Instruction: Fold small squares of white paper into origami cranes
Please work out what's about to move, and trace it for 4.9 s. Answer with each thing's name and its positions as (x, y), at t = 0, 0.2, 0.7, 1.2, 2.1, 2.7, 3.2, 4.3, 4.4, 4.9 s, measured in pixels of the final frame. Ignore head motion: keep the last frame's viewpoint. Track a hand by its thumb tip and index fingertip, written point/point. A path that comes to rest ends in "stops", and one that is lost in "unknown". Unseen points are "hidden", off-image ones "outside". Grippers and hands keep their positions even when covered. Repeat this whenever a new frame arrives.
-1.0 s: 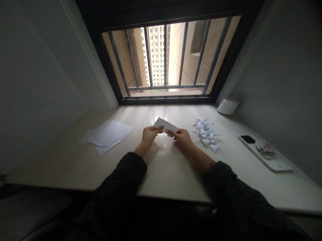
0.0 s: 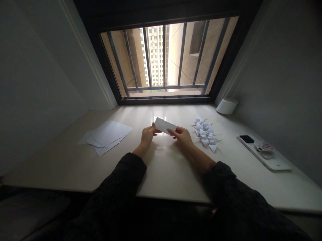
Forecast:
white origami paper: (166, 126) (166, 127) (166, 132) (169, 130) (169, 126) (166, 123) (166, 122) (168, 125) (168, 125) (168, 130)
left hand: (155, 121)/(160, 129) (157, 122)/(161, 129) (163, 127)/(162, 119) (164, 131)/(165, 127) (160, 129)/(162, 126) (159, 125)/(159, 124) (159, 124)/(158, 125) (163, 128)/(157, 123) (164, 128)/(156, 120) (165, 129)/(165, 123)
right hand: (169, 129)/(169, 130) (172, 125)/(170, 125) (168, 130)/(168, 132) (170, 128)/(172, 133) (178, 124)/(178, 126) (180, 120)/(174, 122) (173, 125)/(172, 127) (176, 124)/(179, 123) (174, 125)/(178, 123) (170, 127)/(172, 122)

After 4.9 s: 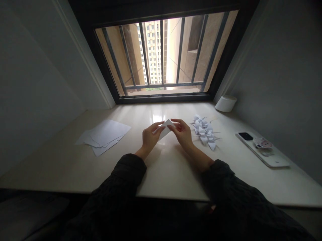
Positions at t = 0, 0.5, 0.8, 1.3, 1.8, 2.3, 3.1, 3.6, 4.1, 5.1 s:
white origami paper: (167, 129) (165, 129) (166, 129) (165, 128) (166, 127) (164, 127) (168, 121) (167, 121) (165, 121) (166, 123)
left hand: (164, 127)/(164, 122) (164, 128)/(163, 122) (165, 129)/(164, 122) (164, 128)/(162, 121) (164, 127)/(162, 123) (163, 126)/(161, 123) (168, 129)/(167, 128) (168, 129)/(167, 130) (165, 127)/(164, 129) (162, 126)/(161, 127)
right hand: (169, 126)/(171, 121) (169, 127)/(170, 120) (170, 126)/(172, 120) (169, 127)/(169, 123) (166, 129)/(166, 133) (165, 129)/(165, 131) (170, 125)/(171, 130) (172, 124)/(171, 128) (176, 121)/(175, 126) (166, 131)/(167, 134)

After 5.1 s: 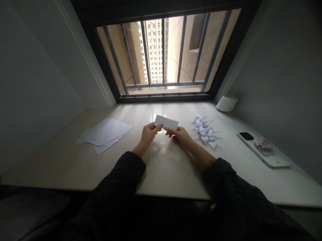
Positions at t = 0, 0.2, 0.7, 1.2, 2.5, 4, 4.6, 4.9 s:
left hand: (162, 125)/(161, 126) (162, 124)/(161, 127) (164, 127)/(164, 129) (157, 121)/(157, 124) (146, 117)/(150, 122) (160, 123)/(158, 130) stops
right hand: (166, 130)/(167, 133) (166, 130)/(167, 133) (166, 129)/(166, 133) (164, 132)/(165, 135) (166, 131)/(168, 134) (175, 122)/(177, 117) (174, 123)/(174, 124) (177, 120)/(177, 123)

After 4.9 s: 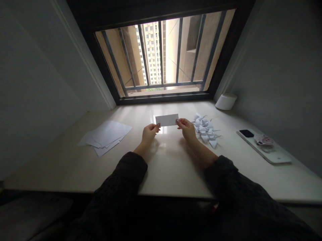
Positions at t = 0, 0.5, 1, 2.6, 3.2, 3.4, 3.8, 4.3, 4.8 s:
white origami paper: (167, 120) (168, 119) (170, 120) (167, 125) (167, 122) (166, 120) (166, 122) (171, 122) (171, 125)
left hand: (160, 123)/(160, 130) (162, 125)/(156, 116) (164, 126)/(162, 131) (162, 125)/(162, 125) (164, 128)/(163, 126) (164, 128)/(163, 127) (166, 130)/(165, 130) (162, 128)/(161, 124) (166, 128)/(166, 122)
right hand: (177, 120)/(177, 123) (177, 120)/(176, 124) (181, 118)/(181, 121) (172, 123)/(171, 127) (171, 125)/(171, 127) (169, 126)/(168, 126) (167, 128)/(167, 128) (169, 126)/(168, 126) (166, 129)/(167, 128)

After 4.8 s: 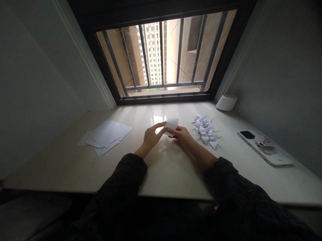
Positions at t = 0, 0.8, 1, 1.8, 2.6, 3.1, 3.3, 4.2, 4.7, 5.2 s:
white origami paper: (171, 126) (166, 125) (167, 127) (167, 131) (169, 129) stops
left hand: (166, 129)/(167, 123) (161, 125)/(161, 123) (162, 126)/(162, 123) (164, 127)/(165, 124) stops
right hand: (167, 130)/(167, 129) (168, 129)/(175, 116) (166, 131)/(168, 120) (166, 130)/(165, 125) (170, 126)/(172, 123) (170, 126)/(171, 122) (171, 125)/(171, 121) (170, 126)/(169, 121) (167, 129)/(168, 121) (167, 129)/(167, 128)

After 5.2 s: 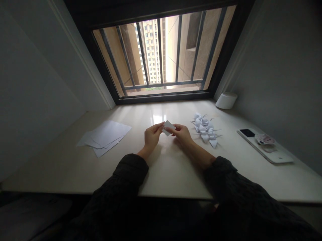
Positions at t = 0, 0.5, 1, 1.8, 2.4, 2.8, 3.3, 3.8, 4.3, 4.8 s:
left hand: (164, 126)/(164, 122) (164, 127)/(165, 125) (164, 127)/(165, 130) (162, 127)/(163, 130) (165, 128)/(166, 130) (165, 128)/(165, 130) (164, 127)/(163, 127) (163, 127)/(163, 130) (163, 126)/(162, 131) (170, 132)/(168, 133)
right hand: (166, 128)/(167, 127) (167, 129)/(168, 130) (166, 129)/(167, 131) (170, 126)/(169, 131) (172, 124)/(172, 127) (170, 126)/(170, 128) (168, 127)/(169, 129) (169, 126)/(169, 128) (168, 126)/(169, 129) (172, 122)/(171, 123)

